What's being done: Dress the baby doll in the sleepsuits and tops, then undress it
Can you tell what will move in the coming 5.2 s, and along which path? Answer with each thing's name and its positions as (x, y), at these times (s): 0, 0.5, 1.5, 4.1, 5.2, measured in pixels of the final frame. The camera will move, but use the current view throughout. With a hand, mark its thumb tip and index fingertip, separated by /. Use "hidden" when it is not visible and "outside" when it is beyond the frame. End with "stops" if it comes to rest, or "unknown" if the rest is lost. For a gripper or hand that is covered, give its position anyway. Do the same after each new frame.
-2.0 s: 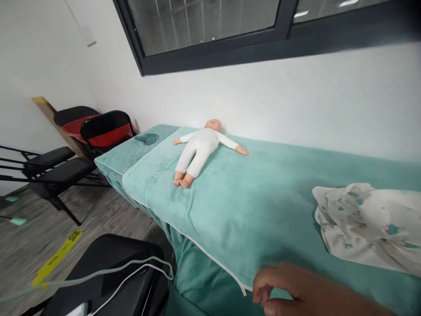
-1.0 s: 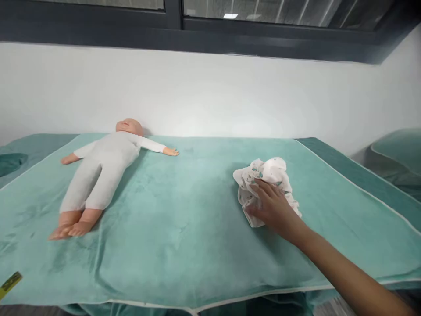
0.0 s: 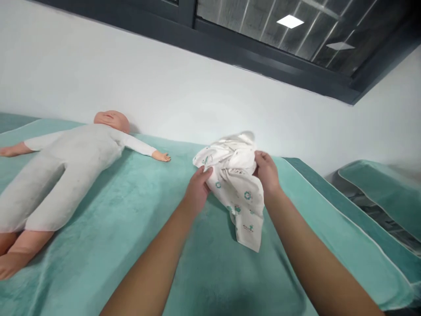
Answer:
white printed baby top: (230, 176) (203, 181) (212, 198) (207, 196) (206, 182)
left hand: (214, 168)/(217, 163) (169, 149)/(178, 150) (213, 184)/(227, 182) (202, 168)/(202, 171) (190, 162)/(175, 164)
right hand: (253, 154)/(255, 158) (258, 169)/(260, 172) unknown

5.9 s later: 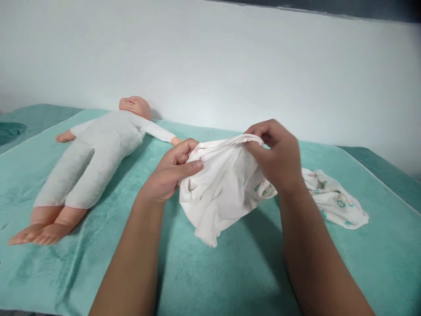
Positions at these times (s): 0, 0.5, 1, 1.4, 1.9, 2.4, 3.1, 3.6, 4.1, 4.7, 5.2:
white printed baby top: (222, 183) (219, 163) (212, 176) (209, 179) (210, 165) (209, 168) (206, 165) stops
left hand: (209, 163)/(202, 160) (152, 144)/(158, 143) (169, 157)/(170, 136) (192, 166)/(197, 163) (196, 160)/(195, 142) (205, 152)/(202, 149) (234, 189)/(247, 181) (233, 175)/(238, 172) (248, 198)/(249, 185) (231, 180)/(241, 172) (249, 188)/(243, 190)
right hand: (249, 143)/(252, 145) (280, 145)/(273, 134) (260, 149)/(254, 131) (223, 164)/(220, 159) (220, 159)/(222, 145) (220, 152)/(219, 148) (258, 159)/(257, 157) (262, 156)/(263, 162) (291, 147)/(293, 148) (250, 158)/(248, 156) (239, 157)/(241, 156)

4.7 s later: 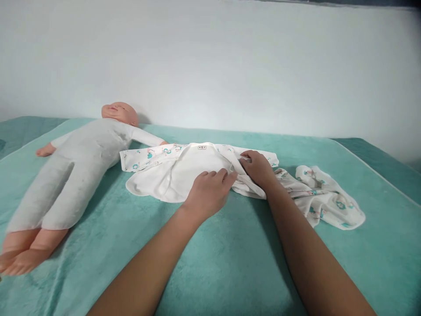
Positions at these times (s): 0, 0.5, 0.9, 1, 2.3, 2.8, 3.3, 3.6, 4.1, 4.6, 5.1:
white printed baby top: (196, 169) (197, 169) (197, 170) (197, 170) (201, 170) (197, 171) (197, 170) (198, 170) (200, 173) (200, 175) (207, 189)
left hand: (221, 186)/(232, 176) (240, 194)/(234, 195) (231, 203)/(239, 198) (233, 202)/(239, 196) (244, 206)/(242, 207) (235, 204)/(246, 202) (227, 195)/(234, 195) (211, 195)/(222, 191) (158, 207)/(173, 204) (158, 226)/(170, 226) (83, 237)/(94, 219)
right hand: (242, 159)/(240, 157) (230, 160)/(232, 158) (237, 177)/(232, 176) (238, 175)/(232, 175) (259, 152)/(259, 150) (221, 169)/(214, 168) (221, 170)/(215, 171) (220, 173)/(215, 174) (221, 176)/(215, 175) (220, 177)/(214, 174) (175, 163)/(175, 157)

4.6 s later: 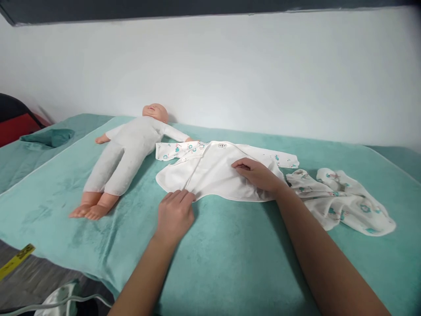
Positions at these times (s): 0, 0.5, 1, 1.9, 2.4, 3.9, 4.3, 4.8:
baby doll: (134, 140) (134, 140) (135, 144) (220, 135) (229, 157) (231, 167) (235, 170) (233, 162)
white printed baby top: (218, 169) (223, 183) (223, 183) (223, 183) (223, 183) (198, 177) (202, 178) (204, 168)
left hand: (184, 202)/(193, 204) (134, 199)/(141, 187) (118, 198)/(111, 192) (208, 235)/(203, 213) (233, 239)/(228, 217) (169, 134)/(170, 137) (204, 149)/(206, 148) (181, 158)/(186, 146)
right hand: (239, 170)/(233, 167) (202, 151)/(201, 148) (144, 120)/(145, 128) (237, 91)/(225, 105) unknown

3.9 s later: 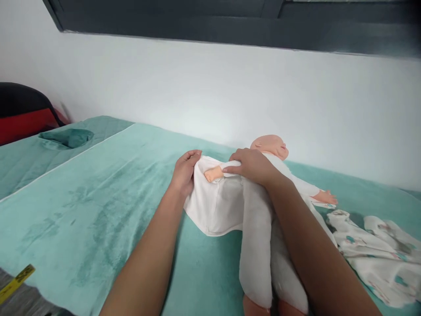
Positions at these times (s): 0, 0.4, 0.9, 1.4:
white printed baby top: (222, 200) (227, 203) (224, 188) (221, 188)
left hand: (205, 153)/(203, 155) (253, 179)/(251, 177) (207, 177)/(213, 164) (201, 177)/(209, 173)
right hand: (224, 167)/(229, 164) (240, 160)/(234, 159) (292, 174)/(293, 176) (292, 181)/(284, 187)

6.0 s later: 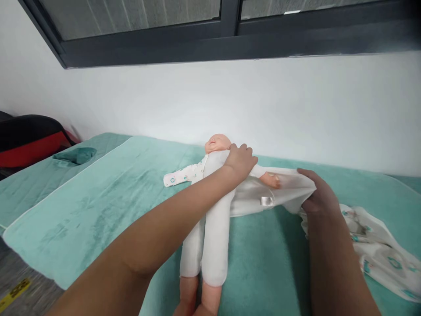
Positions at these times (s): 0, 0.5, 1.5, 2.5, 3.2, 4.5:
baby doll: (214, 193) (221, 195) (220, 202) stops
white printed baby top: hidden hidden (213, 192) (211, 189) (223, 189) (223, 189)
white printed baby pants: (378, 250) (378, 250) (378, 250) (378, 250) (352, 228) (264, 247)
left hand: (244, 168)/(249, 165) (260, 175)/(265, 168) (209, 180)/(212, 184) (180, 177)/(184, 173) (191, 174)/(191, 175) (198, 220)/(199, 213)

